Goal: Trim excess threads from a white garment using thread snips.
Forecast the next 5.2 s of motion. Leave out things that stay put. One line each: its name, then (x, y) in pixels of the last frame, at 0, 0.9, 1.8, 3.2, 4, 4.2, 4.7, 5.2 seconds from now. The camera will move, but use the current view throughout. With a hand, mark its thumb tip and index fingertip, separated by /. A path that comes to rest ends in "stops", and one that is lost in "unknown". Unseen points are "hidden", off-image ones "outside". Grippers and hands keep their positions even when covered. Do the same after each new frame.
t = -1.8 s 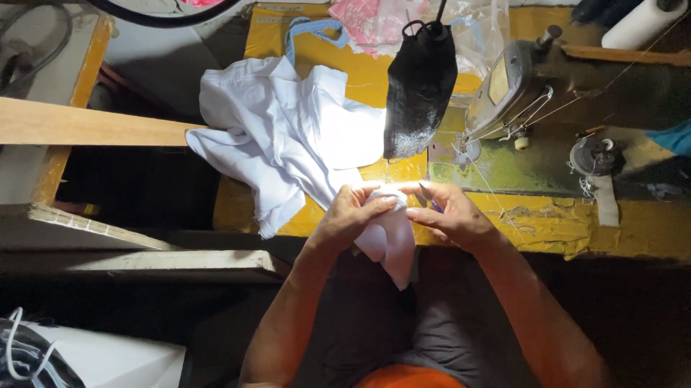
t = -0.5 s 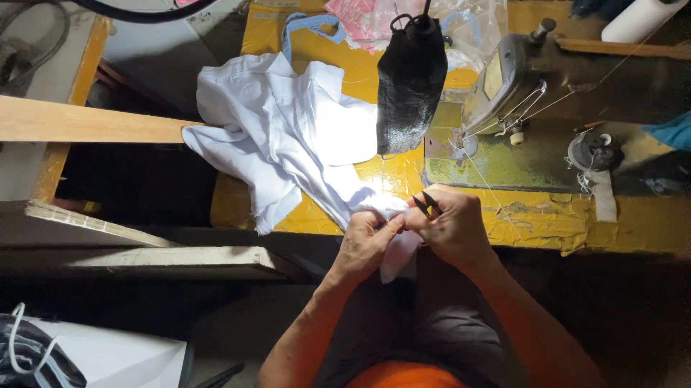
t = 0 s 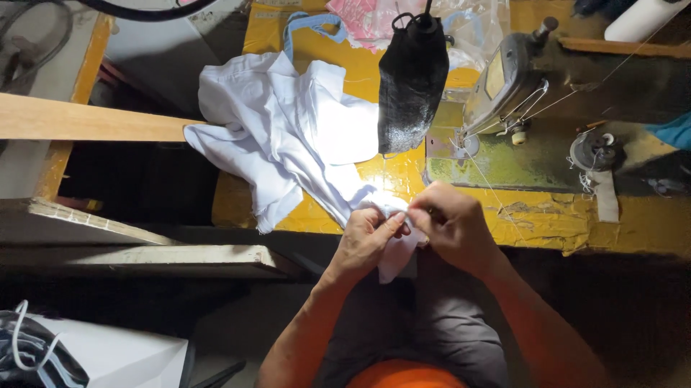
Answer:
white garment: (299, 142) (291, 142) (291, 153) (288, 150) (318, 161) (318, 157) (315, 153) (308, 152)
thread snips: (434, 214) (408, 233) (398, 227) (409, 232) (480, 202) (475, 196) (481, 199) (453, 198)
left hand: (406, 213)/(411, 229) (394, 267)/(387, 292) (371, 225)/(378, 233) (374, 224)/(382, 232) (402, 196)/(399, 192) (400, 185)/(397, 188) (417, 191)/(404, 199) (405, 196)/(405, 201)
right hand: (410, 210)/(411, 212) (387, 237)/(377, 232) (376, 225)/(377, 222) (387, 239)/(383, 234) (444, 212)/(447, 213) (443, 216)/(446, 212) (442, 202)/(448, 187) (428, 201)/(424, 206)

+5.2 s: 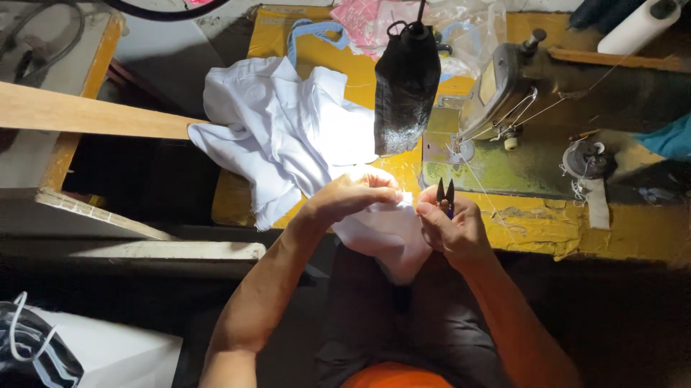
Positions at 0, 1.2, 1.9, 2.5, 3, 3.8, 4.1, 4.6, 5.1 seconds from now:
white garment: (306, 153) (306, 153) (303, 150) (293, 149) stops
thread snips: (445, 200) (440, 198) (444, 196) (444, 264) (414, 224) (427, 216) (416, 241) (405, 239) (406, 249)
left hand: (398, 198)/(398, 203) (380, 197)/(378, 200) (357, 176)/(362, 174) (389, 235)/(388, 243) (387, 241)/(389, 241) (372, 241)/(376, 245) (379, 241)/(383, 244) (372, 255)/(373, 261) (385, 251)/(387, 258)
right hand: (420, 203)/(417, 208) (415, 197)/(411, 204) (413, 211)/(416, 204) (413, 262)/(410, 253) (385, 238)/(389, 241) (402, 216)/(404, 228) (387, 247)/(387, 251) (387, 235)/(383, 236) (388, 255)/(390, 243)

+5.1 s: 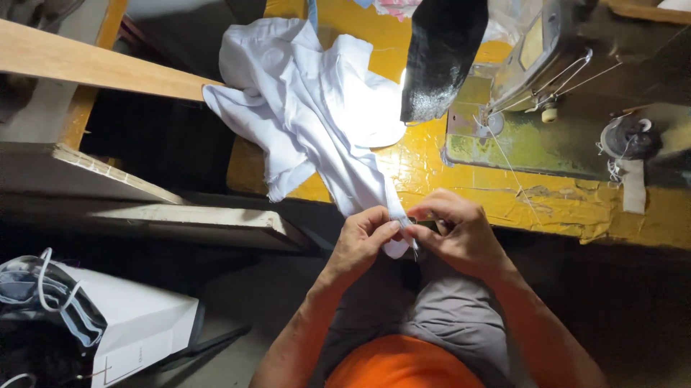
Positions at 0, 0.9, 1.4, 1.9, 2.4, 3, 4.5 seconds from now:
white garment: (309, 112) (312, 111) (315, 115) (327, 126) (329, 126) (325, 122) (319, 120)
thread snips: (426, 223) (448, 203) (460, 213) (485, 197) (482, 190) (484, 190) (469, 161)
left hand: (403, 224)/(406, 231) (404, 226)/(408, 233) (411, 203)/(411, 199) (413, 158)/(411, 154) (440, 186)/(440, 190) (425, 168)/(417, 177) (407, 185)/(408, 180)
right hand: (407, 229)/(409, 216) (407, 201)/(406, 208) (431, 213)/(434, 207) (460, 199)/(455, 210) (449, 193)/(453, 200) (452, 185)/(456, 180) (448, 168)/(448, 173)

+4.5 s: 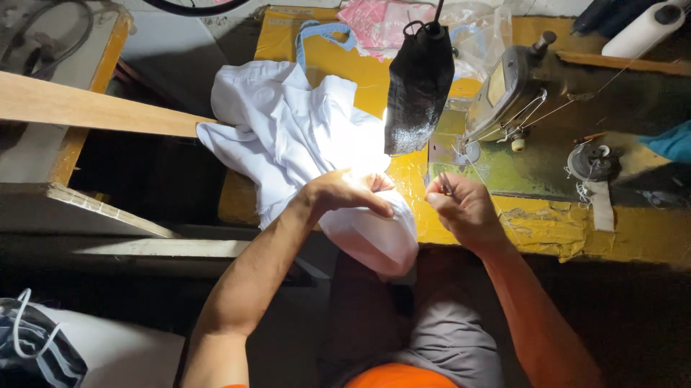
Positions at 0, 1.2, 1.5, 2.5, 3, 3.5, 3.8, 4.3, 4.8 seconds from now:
thread snips: (447, 188) (431, 241) (447, 218) (421, 284) (411, 254) (426, 223) (428, 218) (437, 241) (442, 213)
left hand: (391, 211)/(392, 207) (401, 230)/(382, 221) (392, 230)/(373, 219) (370, 225)/(349, 217) (384, 226)/(363, 213) (393, 232)/(393, 241) (398, 234)/(395, 246) stops
right hand: (429, 195)/(428, 200) (408, 236)/(414, 230) (422, 212)/(421, 220) (404, 269)/(411, 272) (390, 250)/(401, 230) (402, 225)/(400, 233) (405, 220)/(404, 229) (411, 242)/(416, 240) (420, 222)/(422, 237)

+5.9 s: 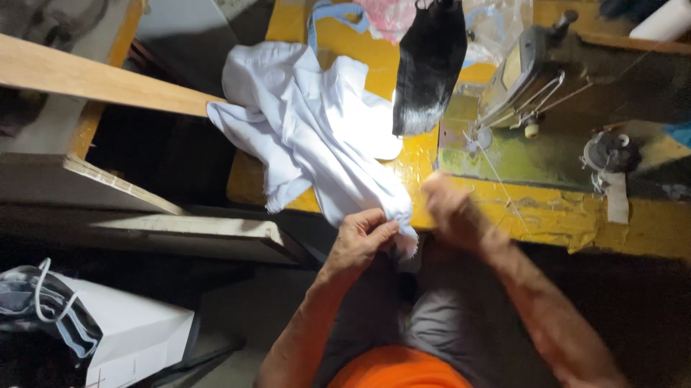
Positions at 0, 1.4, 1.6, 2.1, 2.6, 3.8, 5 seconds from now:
thread snips: hidden (416, 270) (417, 269) (434, 217) (426, 209) (425, 224) (445, 193)
left hand: (398, 226)/(396, 237) (384, 203)/(382, 212) (384, 204)/(382, 208) (396, 222)/(376, 214) (396, 223)/(377, 213) (395, 221)/(391, 240) (394, 225)/(390, 237)
right hand: (432, 214)/(427, 203) (417, 262)/(417, 248) (413, 264)/(415, 250) (415, 217)/(412, 220) (408, 222)/(415, 228) (408, 228)/(409, 241) (418, 203)/(421, 215)

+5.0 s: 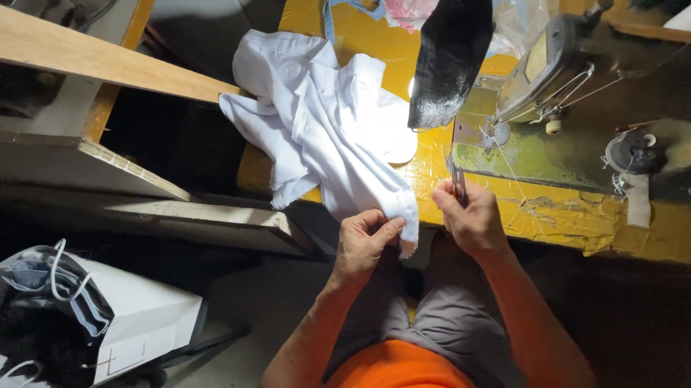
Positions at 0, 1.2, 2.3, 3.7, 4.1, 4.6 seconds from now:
thread snips: (459, 185) (467, 182) (425, 247) (428, 210) (437, 216) (426, 181)
left hand: (404, 217)/(399, 229) (400, 225)/(397, 236) (409, 205)/(413, 226) (405, 211)/(405, 218) (398, 212)/(399, 224) (400, 220)/(399, 233)
right hand: (430, 195)/(432, 207) (441, 191)/(441, 197) (429, 233)/(423, 219) (406, 212)/(413, 214) (411, 210)/(415, 204) (415, 176)/(416, 177)

